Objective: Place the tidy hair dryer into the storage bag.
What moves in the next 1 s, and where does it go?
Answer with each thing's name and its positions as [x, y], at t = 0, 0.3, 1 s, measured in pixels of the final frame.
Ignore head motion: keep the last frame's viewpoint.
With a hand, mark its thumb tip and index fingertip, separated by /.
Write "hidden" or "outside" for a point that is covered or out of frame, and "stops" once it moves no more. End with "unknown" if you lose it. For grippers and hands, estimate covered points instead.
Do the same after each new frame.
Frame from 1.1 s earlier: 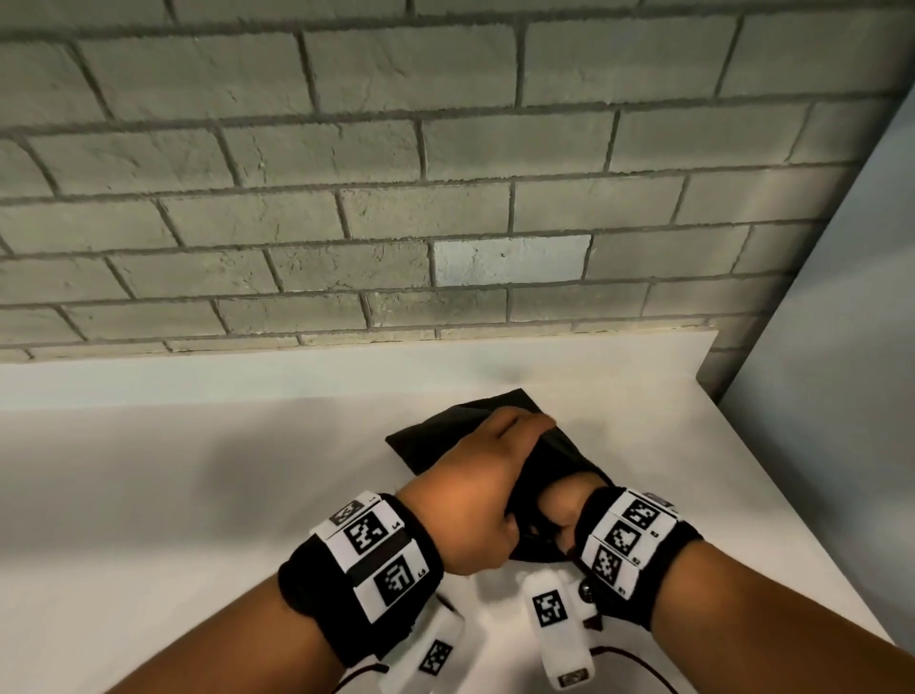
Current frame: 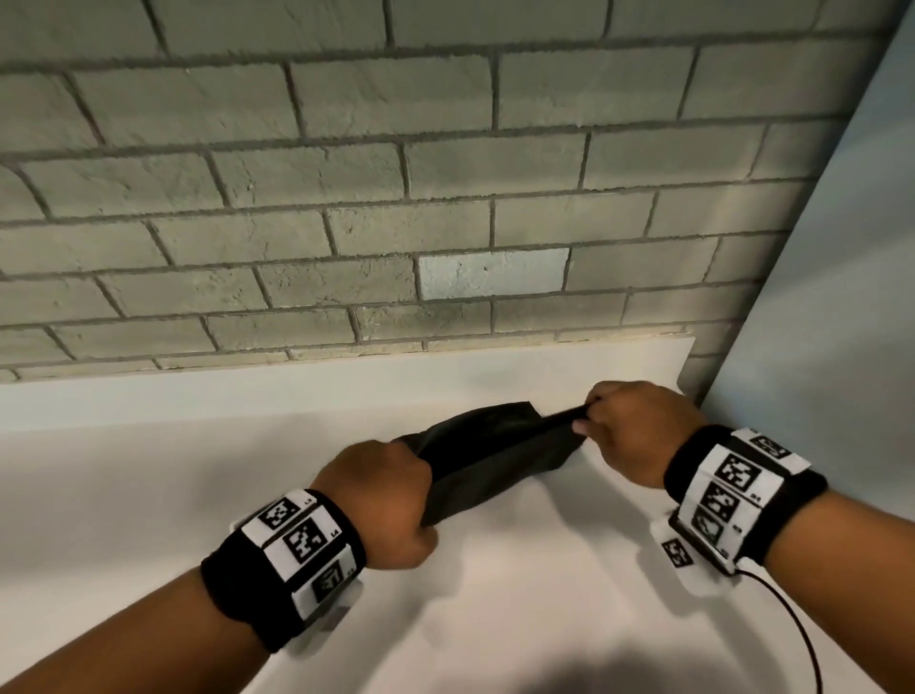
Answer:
black fabric storage bag: [493, 458] [523, 404] [698, 458]
left hand: [424, 515]/[407, 496] [424, 381]/[402, 394] [618, 369]/[607, 362]
right hand: [573, 414]/[593, 430] [636, 332]/[653, 351] [763, 350]/[800, 352]

